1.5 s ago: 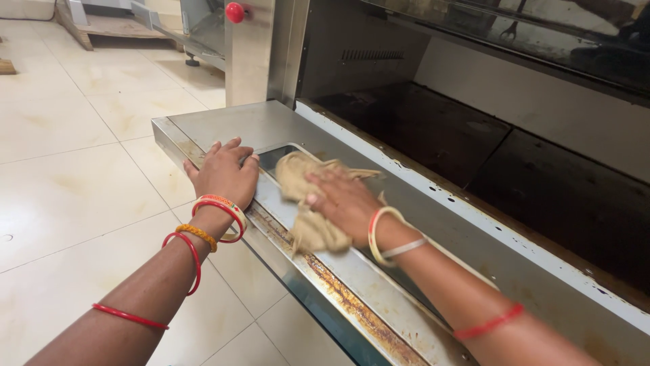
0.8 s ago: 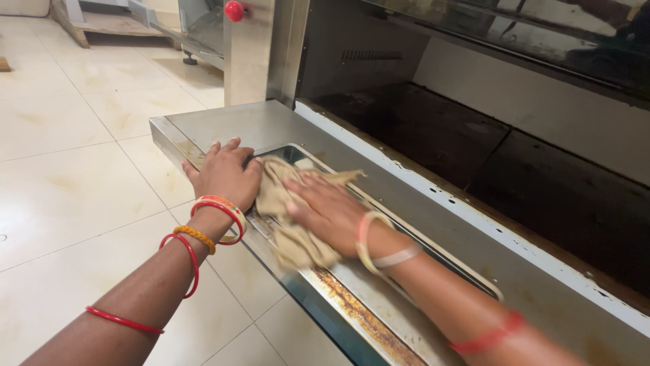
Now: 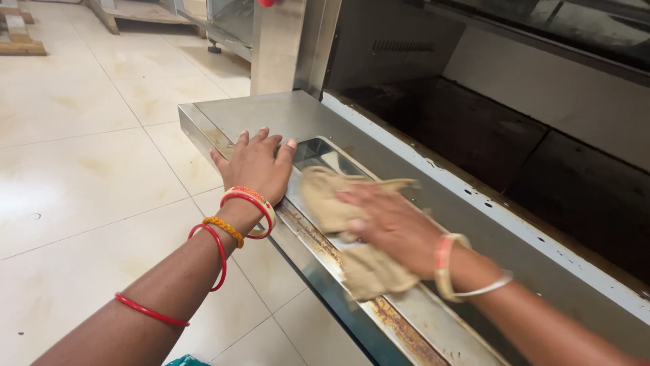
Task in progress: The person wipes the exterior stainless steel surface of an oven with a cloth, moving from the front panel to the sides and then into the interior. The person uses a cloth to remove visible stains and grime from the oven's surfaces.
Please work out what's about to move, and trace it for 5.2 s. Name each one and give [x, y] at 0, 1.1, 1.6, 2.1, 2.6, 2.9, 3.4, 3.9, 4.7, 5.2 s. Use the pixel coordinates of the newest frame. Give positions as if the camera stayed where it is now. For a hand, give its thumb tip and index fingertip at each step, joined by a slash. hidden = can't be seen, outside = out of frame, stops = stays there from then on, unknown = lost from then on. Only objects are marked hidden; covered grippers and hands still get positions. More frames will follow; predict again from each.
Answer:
beige cleaning cloth: [350, 229] [258, 149] [263, 132] [279, 119] [258, 121] [267, 121] [291, 126] [292, 126] [416, 203] [362, 163]
left hand: [290, 144]/[280, 139] [230, 123]/[189, 113] [229, 125]/[191, 115] [219, 120]/[186, 117] [217, 123]/[184, 120] [217, 122]/[184, 120] [227, 127]/[189, 123] [233, 127]/[188, 123] [246, 131]/[191, 122] [247, 131]/[191, 121]
right hand: [351, 222]/[339, 190] [263, 139]/[262, 121] [260, 118]/[253, 108] [260, 127]/[263, 124] [250, 122]/[249, 115] [252, 116]/[256, 108] [275, 123]/[282, 111] [282, 129]/[285, 119] [412, 196]/[422, 175] [362, 154]/[377, 145]

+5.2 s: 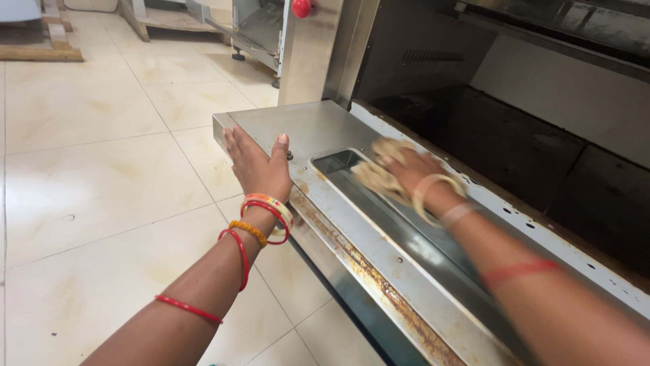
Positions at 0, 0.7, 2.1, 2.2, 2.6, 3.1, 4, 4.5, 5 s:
beige cleaning cloth: [388, 170] [457, 204] [632, 322] [607, 309] [490, 216] outside [607, 310] [558, 276] [525, 258]
left hand: [284, 138]/[232, 127] [295, 141]/[238, 125] [446, 254]/[426, 220] [452, 258]/[434, 221] [451, 251]/[434, 222] stops
right hand: [389, 161]/[403, 152] [452, 195]/[459, 179] [618, 298]/[616, 279] [595, 284]/[595, 265] [498, 204]/[506, 204] outside [608, 299]/[600, 267] [554, 261]/[559, 237] [530, 249]/[524, 224]

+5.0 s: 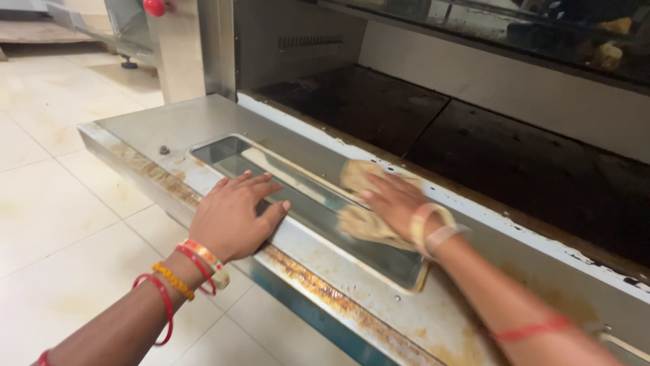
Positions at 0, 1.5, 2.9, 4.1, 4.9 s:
beige cleaning cloth: [371, 203] [370, 293] [325, 243] outside outside
left hand: [283, 206]/[277, 188] [278, 195]/[270, 180] [278, 197]/[273, 194] [346, 259]/[335, 224] [368, 262]/[349, 221]
right hand: [367, 194]/[370, 175] [357, 290]/[343, 241] [314, 235]/[326, 203] outside outside

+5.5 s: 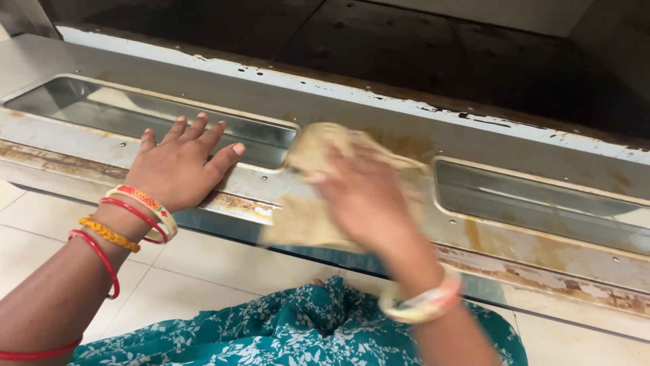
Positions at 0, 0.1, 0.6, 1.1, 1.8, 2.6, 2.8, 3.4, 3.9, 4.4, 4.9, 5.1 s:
beige cleaning cloth: [330, 188] [411, 194] [386, 189] [546, 223] [426, 201] [391, 198] [604, 231] [381, 195] [621, 237] [473, 207] [514, 219] [402, 198]
left hand: [237, 151]/[218, 122] [239, 152]/[220, 123] [238, 149]/[219, 121] [239, 153]/[220, 123] [301, 176]/[289, 138] [326, 164]/[310, 133] stops
right hand: [324, 179]/[339, 146] [403, 192]/[408, 167] [372, 183]/[384, 176] [544, 220]/[540, 206] [426, 193]/[430, 168] [394, 185]/[399, 165] [568, 239]/[557, 221] [382, 182]/[396, 153] [607, 242]/[596, 233] [471, 200]/[464, 178] [507, 220]/[507, 228] [397, 177]/[417, 152]

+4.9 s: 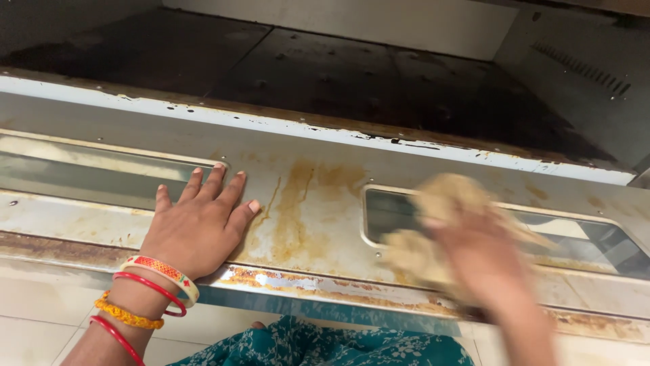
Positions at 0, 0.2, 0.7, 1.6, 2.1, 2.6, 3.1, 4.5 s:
beige cleaning cloth: [447, 232] [332, 226] [575, 244] [559, 255] [408, 233] [435, 230] [590, 246] [383, 244]
left hand: [251, 205]/[240, 170] [251, 204]/[239, 170] [254, 206]/[243, 171] [255, 206]/[243, 172] [253, 204]/[241, 169] [311, 207]/[294, 165] [356, 225]/[337, 185] [351, 229]/[333, 188]
right hand: [440, 234]/[444, 240] [322, 207]/[345, 178] [579, 259]/[567, 232] [554, 270]/[545, 243] [414, 227]/[415, 211] [430, 224]/[440, 222] [578, 267]/[563, 238] [402, 236]/[404, 211]

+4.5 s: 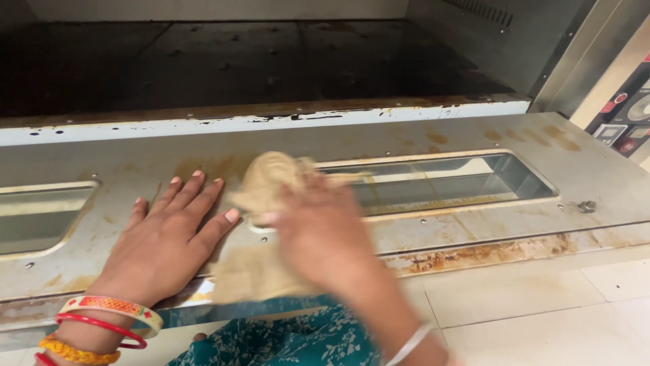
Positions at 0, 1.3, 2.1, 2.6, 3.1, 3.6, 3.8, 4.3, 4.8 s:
beige cleaning cloth: [274, 224] [397, 167] [400, 155] [408, 137] [504, 137] [369, 161] [535, 143] [564, 160] [560, 153]
left hand: [231, 217]/[214, 178] [238, 217]/[220, 178] [233, 220]/[217, 180] [235, 216]/[218, 179] [284, 200]/[264, 161] stops
right hand: [286, 211]/[294, 185] [400, 178]/[399, 160] [410, 153]/[410, 140] [395, 154]/[395, 132] [477, 146]/[487, 125] [372, 155]/[377, 133] [518, 143]/[535, 129] [542, 153]/[554, 144] [547, 159]/[553, 138]

